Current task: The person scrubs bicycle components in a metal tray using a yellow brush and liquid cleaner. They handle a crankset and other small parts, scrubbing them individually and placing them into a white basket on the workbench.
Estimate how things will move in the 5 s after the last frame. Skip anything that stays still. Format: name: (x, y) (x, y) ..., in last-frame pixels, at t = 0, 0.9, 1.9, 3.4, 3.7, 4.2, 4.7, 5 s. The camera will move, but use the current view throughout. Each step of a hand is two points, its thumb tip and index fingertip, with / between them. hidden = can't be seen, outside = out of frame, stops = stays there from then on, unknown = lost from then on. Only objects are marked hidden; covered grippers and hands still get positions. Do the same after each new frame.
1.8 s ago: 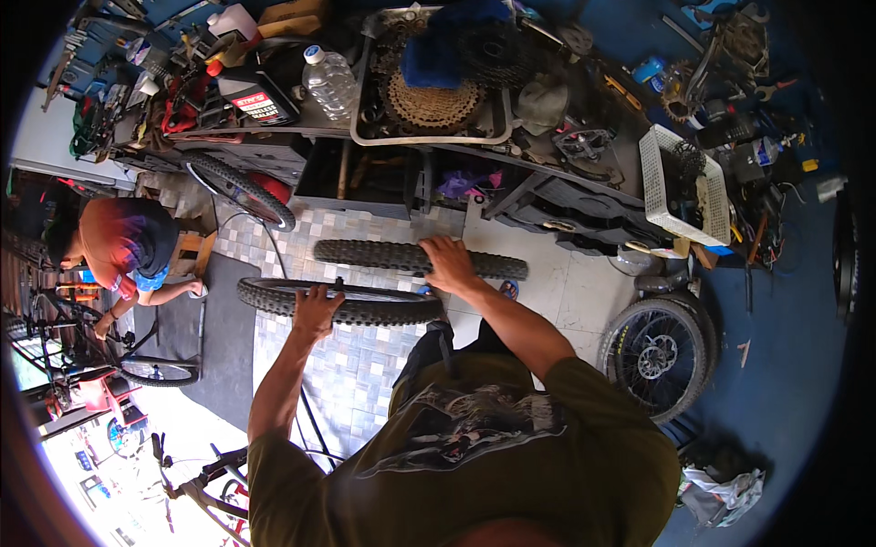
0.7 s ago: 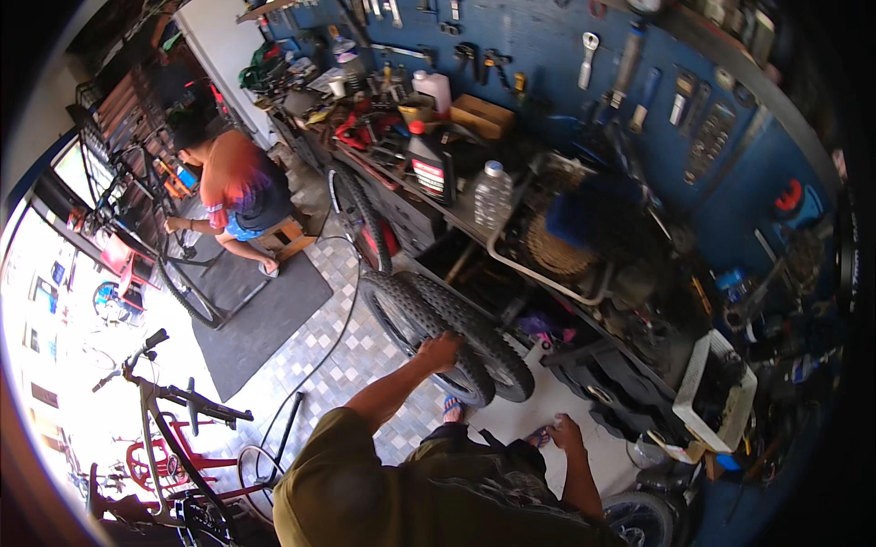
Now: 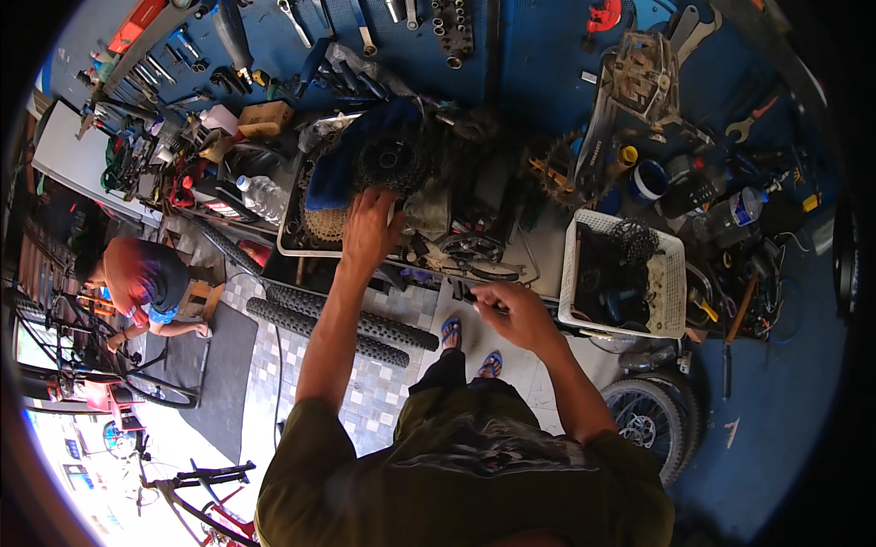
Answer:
gray-green rag: (427, 212) (443, 139) (333, 130) (324, 125) stops
black crankset with silver spindle: hidden hidden (479, 146) (517, 142) (519, 129) (526, 180) (513, 163) (478, 149)
small metal ring part: hidden hidden hidden hidden hidden hidden (430, 159) (417, 189)
left hand: (400, 217)/(394, 194) (378, 210)/(379, 178) (337, 151)/(318, 132) (409, 199)/(403, 165) (426, 186)/(425, 168) (468, 144)/(466, 145) (435, 143)/(439, 146) (417, 186)/(421, 188)
right hand: (477, 311)/(478, 289) (452, 143)/(467, 127) (476, 176)/(491, 159) (512, 162)/(512, 162) (511, 157)/(515, 155) (532, 217)/(537, 217) (507, 199)/(516, 200) (481, 178)/(490, 185)

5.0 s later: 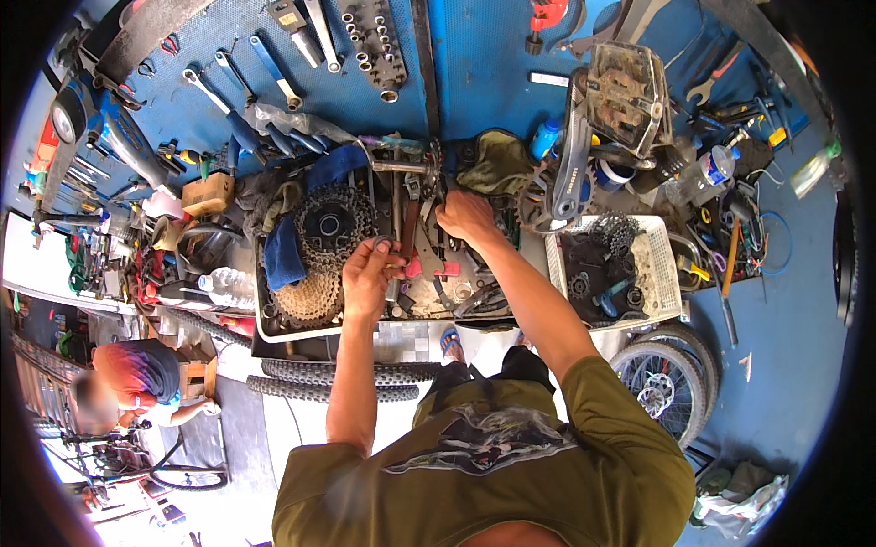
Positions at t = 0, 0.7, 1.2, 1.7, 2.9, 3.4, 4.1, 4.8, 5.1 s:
small metal ring part: (382, 246) (627, 292) (670, 246) (661, 246) (657, 253) (665, 250) stops
left hand: (382, 244)/(386, 243) (628, 299)/(628, 292) (672, 250)/(669, 239) (661, 250)/(658, 242) (661, 259)/(656, 248) (666, 257)/(662, 248) (670, 251)/(667, 243) stops
right hand: (443, 209)/(453, 211) (677, 274)/(682, 260) (696, 283)/(698, 270) (692, 250)/(685, 255) (690, 253)/(685, 263) (690, 250)/(686, 260) (697, 247)/(694, 259) (696, 264)/(695, 268) (690, 266)/(690, 268)

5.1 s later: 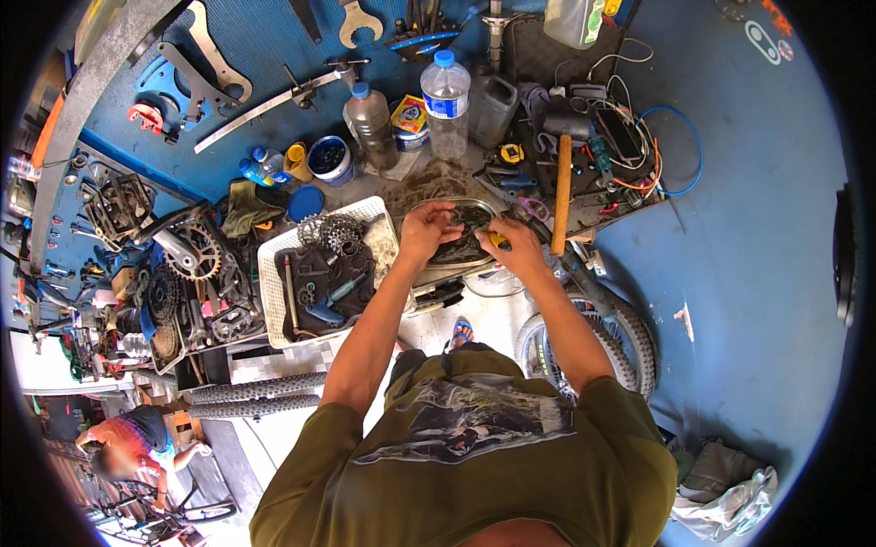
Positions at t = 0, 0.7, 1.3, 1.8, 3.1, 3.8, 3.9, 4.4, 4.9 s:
yellow-handled brush: (495, 238) (495, 235) (496, 206) (479, 231) (478, 231) (479, 234) (480, 229) (483, 234) (489, 213)
left hand: (448, 216)/(453, 206) (443, 204)/(451, 200) (452, 218)/(456, 206) (444, 204)/(451, 200) (442, 200)/(448, 205) (436, 200)/(444, 199) (442, 202)/(448, 200) (438, 211)/(441, 199) (436, 212)/(441, 199)
right hand: (481, 231)/(494, 232) (477, 234)/(487, 229) (476, 201)/(476, 212) (460, 225)/(471, 217) (464, 224)/(466, 213) (463, 223)/(469, 214) (463, 220)/(469, 213) (470, 226)/(482, 226) (468, 202)/(473, 214)

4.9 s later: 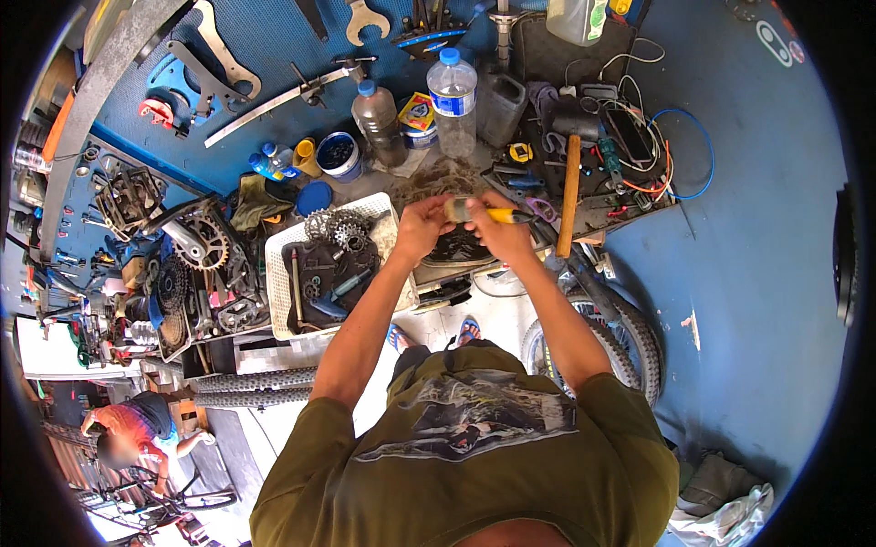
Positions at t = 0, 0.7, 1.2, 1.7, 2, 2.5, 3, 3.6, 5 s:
yellow-handled brush: (494, 213) (495, 212) (492, 238) (492, 205) (489, 218) (490, 226) (501, 213) (508, 216) (472, 232)
left hand: (442, 211)/(447, 198) (439, 211)/(448, 205) (435, 205)/(442, 193) (441, 215)/(443, 201) (438, 206)/(439, 196) (437, 210)/(446, 207) (440, 216)/(446, 201) (441, 208)/(443, 194) (329, 280)/(322, 284)
right hand: (472, 201)/(478, 214) (474, 206)/(480, 211) (476, 231)/(487, 230) (463, 196)/(473, 203) (464, 206)/(469, 214) (469, 220)/(472, 218) (475, 208)/(481, 215) (487, 202)/(489, 215) (442, 226)/(452, 231)

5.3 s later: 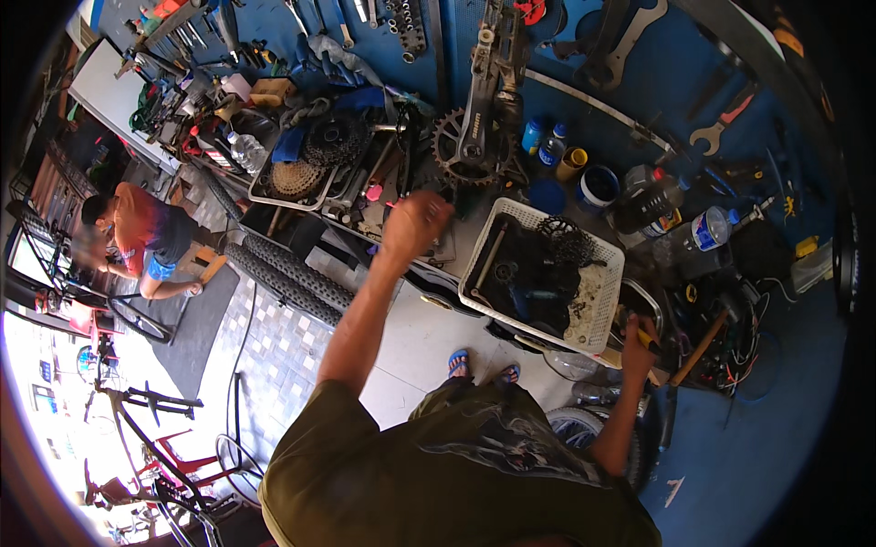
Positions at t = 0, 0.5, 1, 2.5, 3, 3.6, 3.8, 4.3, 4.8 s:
black crankset with silver spindle: (404, 130) (409, 127) (387, 116) (628, 277) (684, 321) (640, 310) (638, 307) stops
yellow-handled brush: (642, 335) (643, 378) (647, 375) (685, 360) (703, 361) (658, 324) (649, 327) (658, 313) (658, 316)
left hand: (448, 210)/(446, 208) (415, 175)/(421, 166) (392, 172)/(404, 167) (578, 263)/(574, 240) (660, 240)/(670, 264) (650, 215)/(647, 233) (653, 215)/(646, 235) (643, 218)/(643, 235) (639, 221)/(638, 239)
right hand: (632, 316)/(629, 322) (637, 358)/(635, 361) (642, 358)/(638, 363) (681, 345)/(675, 348) (698, 348)/(692, 349) (649, 322)/(650, 317) (643, 327)/(647, 320) (656, 311)/(652, 308) (657, 314)/(652, 310)

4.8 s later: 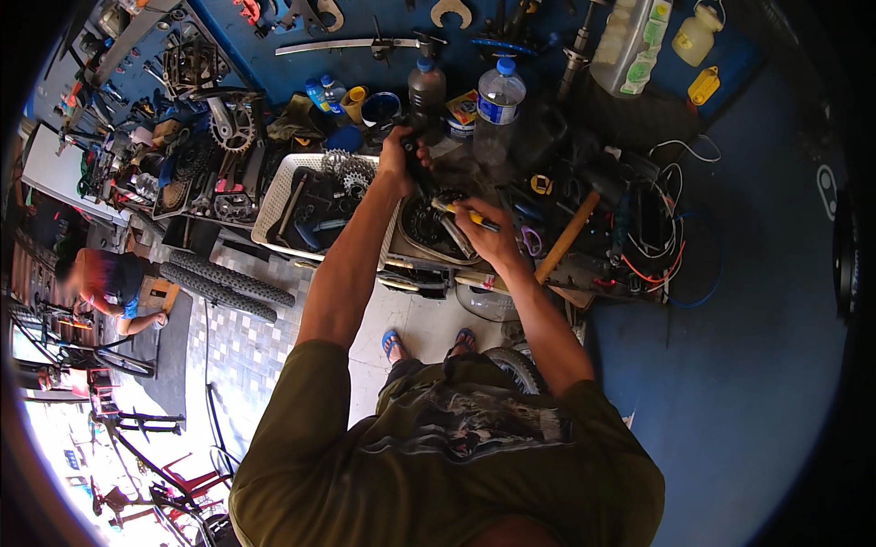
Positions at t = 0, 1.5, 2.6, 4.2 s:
yellow-handled brush: (471, 216) (455, 183) (478, 216) (448, 227)
left hand: (408, 125)/(416, 143) (454, 131)/(459, 142) (430, 122)/(433, 133) (405, 126)/(416, 134)
right hand: (463, 213)/(463, 211) (442, 193)/(447, 183) (463, 216)/(469, 211) (447, 236)/(448, 224)

